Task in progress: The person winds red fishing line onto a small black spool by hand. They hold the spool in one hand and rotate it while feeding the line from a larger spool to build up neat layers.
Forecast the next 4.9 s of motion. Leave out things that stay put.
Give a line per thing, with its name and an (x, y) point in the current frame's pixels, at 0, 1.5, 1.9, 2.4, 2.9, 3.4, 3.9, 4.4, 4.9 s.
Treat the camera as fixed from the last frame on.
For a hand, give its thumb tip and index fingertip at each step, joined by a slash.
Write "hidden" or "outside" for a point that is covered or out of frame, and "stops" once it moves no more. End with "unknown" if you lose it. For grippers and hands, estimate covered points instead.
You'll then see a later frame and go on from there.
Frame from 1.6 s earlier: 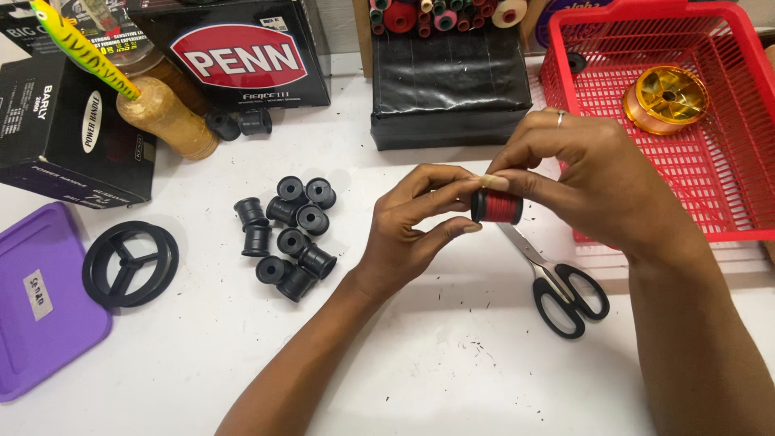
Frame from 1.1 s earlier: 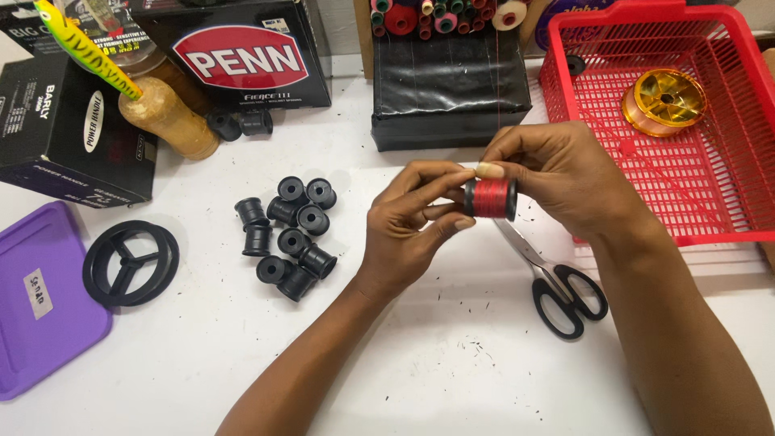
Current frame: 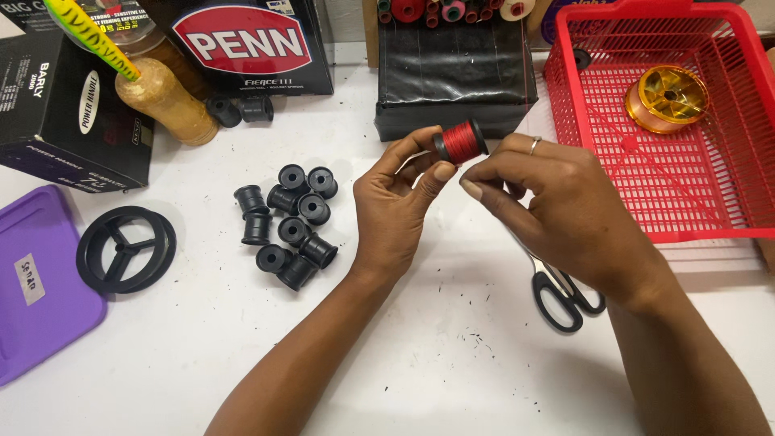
small black spool with red fishing line: (460, 142) (463, 154) (453, 143) (476, 154) (495, 182) (499, 184) (495, 184) (485, 186) (479, 173)
left hand: (450, 166)/(436, 131) (443, 149)/(448, 137) (436, 153)/(430, 133) (460, 170)/(457, 141) (476, 181)/(481, 169) (482, 187)/(481, 169) (483, 197)/(480, 163) (474, 206)/(473, 166) (473, 189)/(466, 151)
right hand: (465, 186)/(466, 185) (461, 177)/(457, 169) (446, 187)/(437, 173) (479, 183)/(487, 181) (497, 149)/(507, 161) (491, 150)/(503, 164) (488, 152)/(498, 161) (488, 153)/(500, 168) (486, 152)/(495, 159)

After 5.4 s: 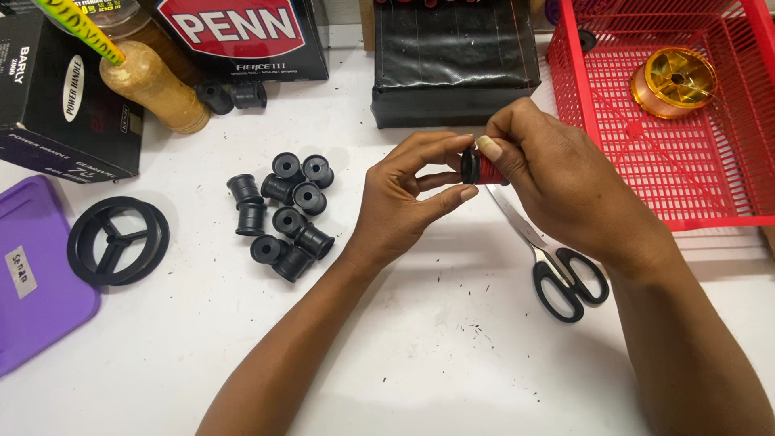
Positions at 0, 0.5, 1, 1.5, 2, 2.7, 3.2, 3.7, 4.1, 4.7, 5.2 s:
small black spool with red fishing line: (482, 167) (477, 163) (485, 168) (495, 185) (495, 181) (468, 124) (479, 136) (500, 183) (497, 175) (458, 140) (472, 149)
left hand: (472, 190)/(469, 140) (474, 186)/(462, 131) (481, 187)/(466, 146) (484, 201)/(481, 159) (476, 199)/(473, 147) (457, 144)/(439, 106) (468, 162)/(454, 117) (485, 201)/(482, 153) (474, 190)/(472, 144) (443, 155)/(432, 119) (461, 168)/(450, 128)
right hand: (485, 142)/(498, 155) (479, 143)/(486, 151) (485, 145)/(500, 151) (484, 153)/(495, 164) (485, 146)/(489, 156) (454, 168)/(459, 166) (476, 183)/(488, 180) (498, 141)/(516, 142) (485, 144)/(490, 142) (447, 180)/(443, 178) (472, 174)/(482, 178)

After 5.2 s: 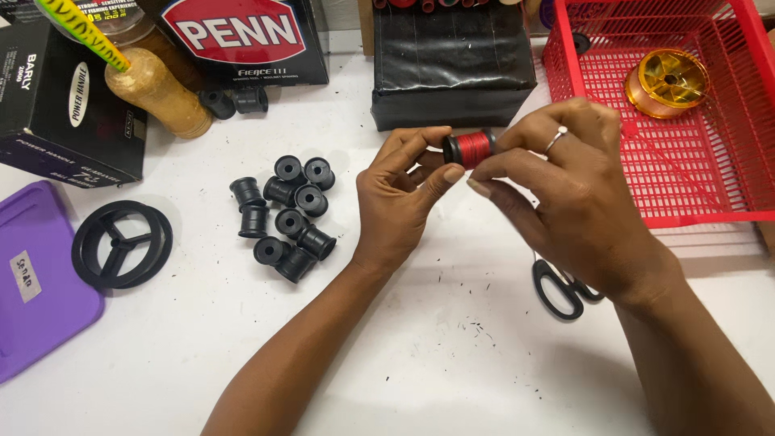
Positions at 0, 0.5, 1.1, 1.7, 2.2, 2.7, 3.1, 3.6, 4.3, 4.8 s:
small black spool with red fishing line: (470, 149) (507, 191) (484, 164) (459, 138) (487, 169) (504, 185) (505, 192) (505, 195) (501, 190) (502, 187)
left hand: (459, 168)/(449, 129) (489, 204)/(494, 164) (463, 178)/(458, 138) (443, 152)/(435, 124) (473, 165)/(473, 154) (482, 174)/(488, 167) (485, 179)/(491, 175) (493, 178)/(491, 181) (484, 173)/(488, 176) (485, 174)/(490, 175)
right hand: (471, 173)/(481, 176) (494, 148)/(505, 155) (491, 160)/(477, 147) (456, 187)/(470, 190) (492, 160)/(511, 167) (495, 141)/(514, 142) (498, 134)/(510, 140) (507, 139)/(527, 142) (508, 120)/(527, 128) (494, 129)/(510, 135)

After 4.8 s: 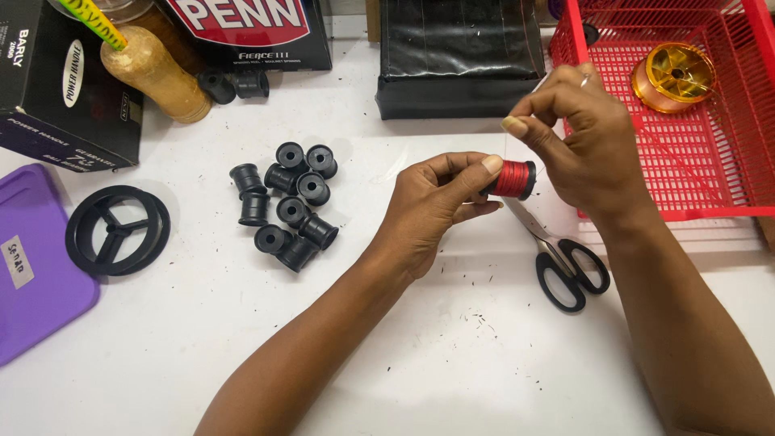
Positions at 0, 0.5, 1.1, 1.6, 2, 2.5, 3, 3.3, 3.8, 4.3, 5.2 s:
small black spool with red fishing line: (511, 178) (483, 142) (467, 135) (489, 161) (491, 168) (504, 178) (488, 153) (470, 137) (481, 123) (459, 116) (516, 168)
left hand: (495, 164)/(498, 165) (467, 131)/(468, 133) (444, 126)/(449, 130) (471, 145)/(473, 147) (474, 147)/(475, 158) (487, 161)/(489, 167) (464, 139)/(468, 146) (445, 126)/(451, 128) (473, 152)/(453, 97) (453, 141)/(435, 97) (500, 183)/(500, 141)
right hand: (503, 119)/(519, 125) (470, 150)/(472, 152) (465, 173)/(468, 170) (485, 142)/(500, 146) (482, 142)/(495, 150) (493, 143)/(511, 148) (475, 154)/(471, 144) (460, 159)/(453, 157) (491, 118)/(472, 143) (462, 158)/(457, 150) (508, 123)/(519, 129)

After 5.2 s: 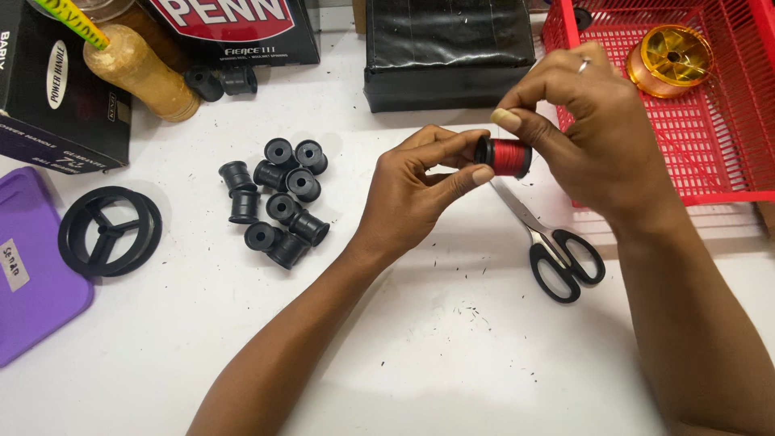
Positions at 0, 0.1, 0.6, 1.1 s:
right hand: (496, 111)/(508, 117) (495, 120)/(508, 126) (505, 96)/(515, 106) (481, 112)/(488, 123)

